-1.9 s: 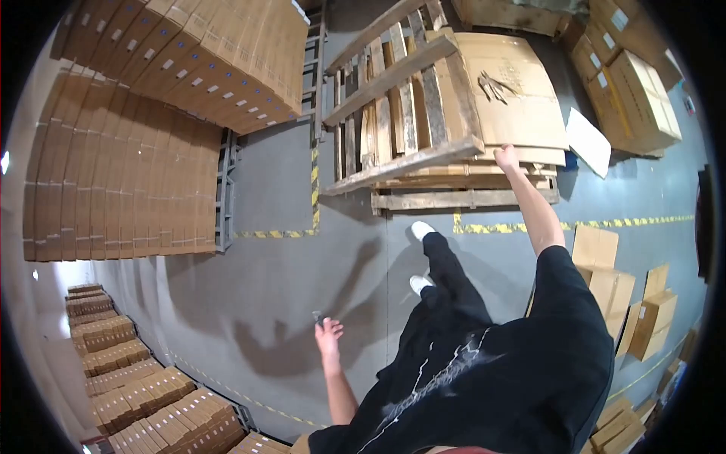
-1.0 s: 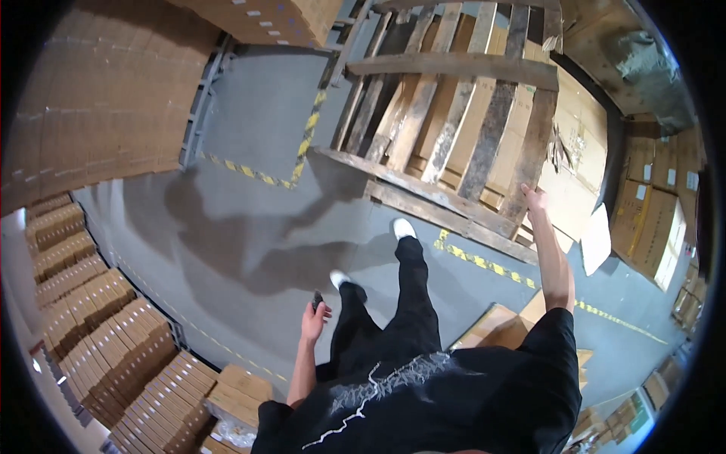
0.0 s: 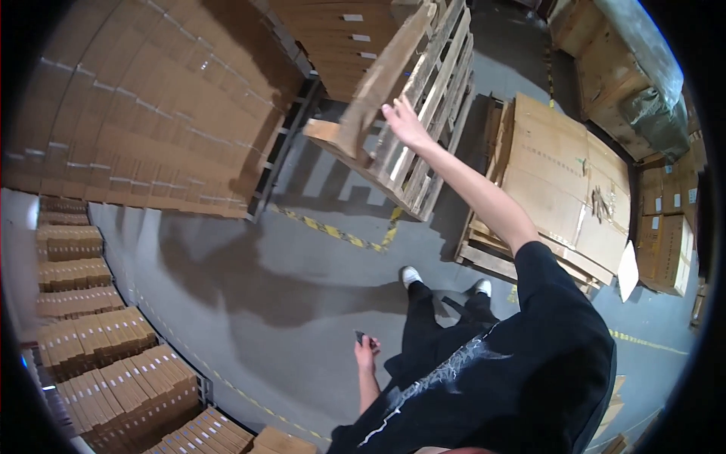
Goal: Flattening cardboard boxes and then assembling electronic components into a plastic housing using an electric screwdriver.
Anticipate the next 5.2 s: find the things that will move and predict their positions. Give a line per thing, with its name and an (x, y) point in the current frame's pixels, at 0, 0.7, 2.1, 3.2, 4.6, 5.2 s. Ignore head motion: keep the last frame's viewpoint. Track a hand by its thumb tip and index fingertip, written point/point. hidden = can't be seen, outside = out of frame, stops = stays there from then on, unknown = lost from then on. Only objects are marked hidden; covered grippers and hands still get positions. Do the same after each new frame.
wooden slatted pallet: (406, 108) (391, 104) (466, 151) stops
small black utility knife: (360, 337) (352, 334) (573, 411) (546, 420) (542, 426) (546, 443)
large taped cardboard box: (569, 371) (569, 371) (569, 371) (569, 371) (557, 390) (560, 396)
left hand: (365, 336)/(369, 338) (357, 334)/(360, 336) (561, 390)/(559, 388) (569, 406)/(567, 405) (570, 405)/(566, 398) (573, 405)/(570, 403)
right hand: (384, 107)/(397, 99) (404, 215)/(405, 226) (573, 410)/(571, 408) (544, 423)/(545, 419) (543, 426)/(541, 426) (545, 443)/(545, 443)

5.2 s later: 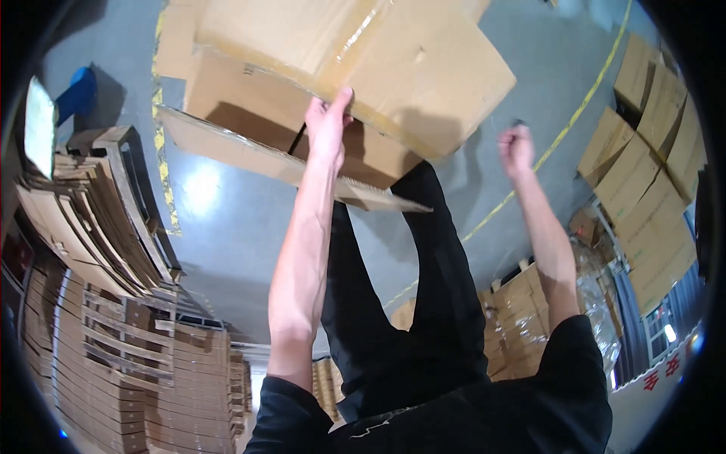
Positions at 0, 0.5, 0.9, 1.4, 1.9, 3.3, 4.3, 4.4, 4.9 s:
small black utility knife: (518, 126) (180, 5) (209, 39) (210, 18) outside hidden (330, 103) (322, 132) (447, 195)
large taped cardboard box: (335, 91) (295, 97) (290, 106) (287, 99) (277, 114) (276, 105) (303, 114) (301, 119) (330, 123)
left hand: (348, 89)/(342, 92) (366, 105)/(361, 97) (377, 103)/(388, 113) (382, 110)/(392, 118) (375, 126)/(380, 121) (384, 179)/(382, 169) (243, 130)/(235, 75) (228, 134)/(229, 78) (167, 197)/(168, 154)
right hand: (518, 125)/(513, 130) (181, 5)/(179, 6) (210, 30)/(202, 40) (208, 12)/(205, 14) outside outside (319, 108)/(320, 90) (321, 127)/(319, 103) (445, 192)/(446, 188)

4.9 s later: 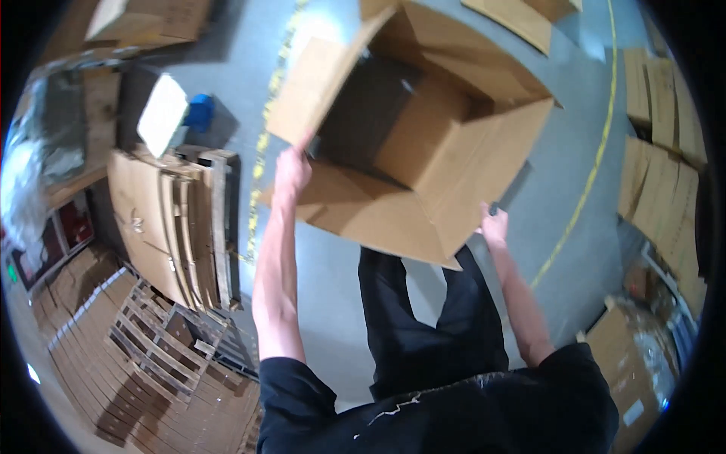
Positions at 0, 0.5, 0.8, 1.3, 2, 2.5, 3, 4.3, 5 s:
small black utility knife: (493, 210) (538, 120) (65, 281) (170, 249) (218, 236) (263, 254) (332, 278) (527, 110) outside
large taped cardboard box: (408, 136) (242, 337) (181, 390) (105, 375) (106, 314) (106, 314) (106, 314) hidden hidden
left hand: (303, 156)/(315, 130) (208, 383)/(200, 372) (204, 428)/(193, 425) (158, 419)/(149, 417) (127, 357)/(120, 357) (78, 417)/(86, 430) unknown
right hand: (491, 205)/(493, 207) (493, 116)/(481, 106) (41, 298)/(37, 258) (23, 309)/(21, 299) (223, 245)/(222, 248) (177, 239)/(181, 233) (319, 270)/(320, 269) (519, 99)/(521, 102) outside

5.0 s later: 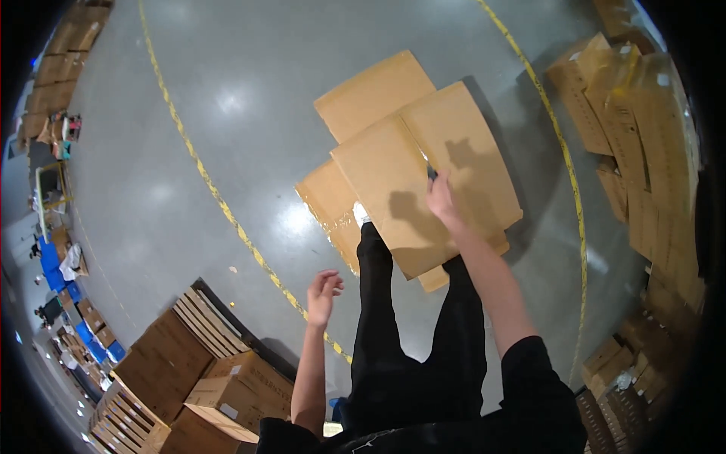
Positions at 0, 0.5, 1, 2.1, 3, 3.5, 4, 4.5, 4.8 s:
small black utility knife: (431, 173) (400, 116) (461, 230) (453, 252) (443, 259) (532, 219) (413, 114) (457, 62) (464, 134)
large taped cardboard box: (425, 176) (425, 176) (425, 176) (425, 185) (424, 186) (433, 175) (410, 178) (427, 185) (409, 189)
left hand: (331, 277)/(334, 272) (361, 275)/(367, 275) (414, 190)/(415, 189) (433, 239)/(433, 225) (439, 236)/(435, 221) (460, 234)/(460, 214) (475, 246)/(471, 221) (498, 238)/(495, 213) (452, 268)/(451, 262)
right hand: (431, 181)/(439, 176) (405, 124)/(405, 120) (466, 242)/(464, 236) (455, 257)/(455, 258) (443, 261)/(445, 261) (533, 219)/(527, 220) (416, 115)/(412, 110) (449, 70)/(443, 69) (453, 140)/(457, 139)

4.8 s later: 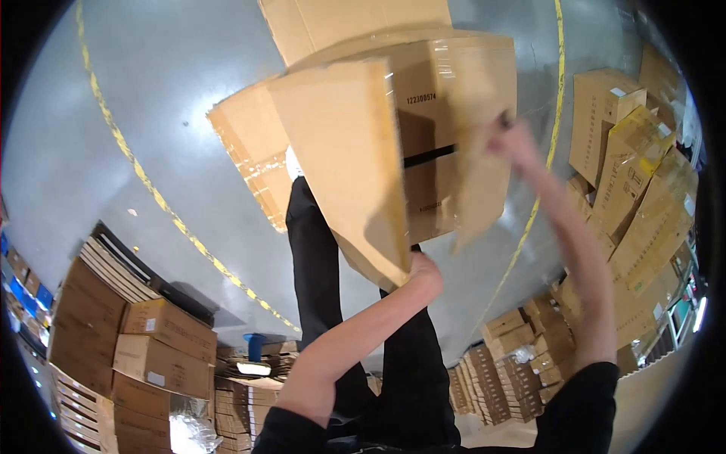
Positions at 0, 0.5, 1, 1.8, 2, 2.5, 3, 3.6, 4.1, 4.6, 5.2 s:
small black utility knife: (504, 120) (447, 196) (387, 226) (435, 349) (432, 379) (396, 439) outside (293, 453) hidden hidden (346, 380)
large taped cardboard box: (391, 153) (409, 139) (424, 170) (454, 369) (446, 395) (420, 425) outside (301, 442) (269, 389) (281, 382) hidden
left hand: (422, 278)/(421, 264) (385, 194)/(410, 135) (355, 153)/(404, 103) outside/(439, 446) outside (480, 404)/(473, 404) (406, 429)/(409, 428) (353, 430)/(350, 434) (369, 393)/(370, 388) (370, 408)/(370, 404) outside
right hand: (488, 123)/(488, 118) (444, 176)/(438, 184) (391, 223)/(411, 207) (435, 347)/(435, 340) (438, 376)/(438, 368) (400, 437)/(398, 437) outside (295, 453)/(294, 453) (275, 381)/(274, 379) (280, 376)/(280, 374) (347, 380)/(345, 378)

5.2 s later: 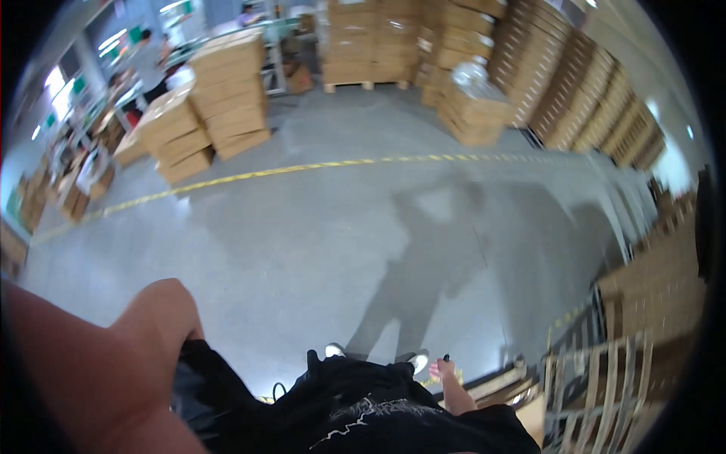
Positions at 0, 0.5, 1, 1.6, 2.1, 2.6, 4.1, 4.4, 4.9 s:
small black utility knife: (446, 359) (357, 297) (277, 232) (241, 192) (221, 168) (210, 108) (165, 150) (161, 150) (189, 123)
right hand: (441, 358)/(438, 360) (369, 266)/(367, 263) (273, 240)/(273, 239) (255, 210)/(257, 211) (217, 172)/(217, 175) (205, 107)/(212, 106) (166, 145)/(164, 153) (162, 146)/(163, 152) (190, 118)/(193, 121)

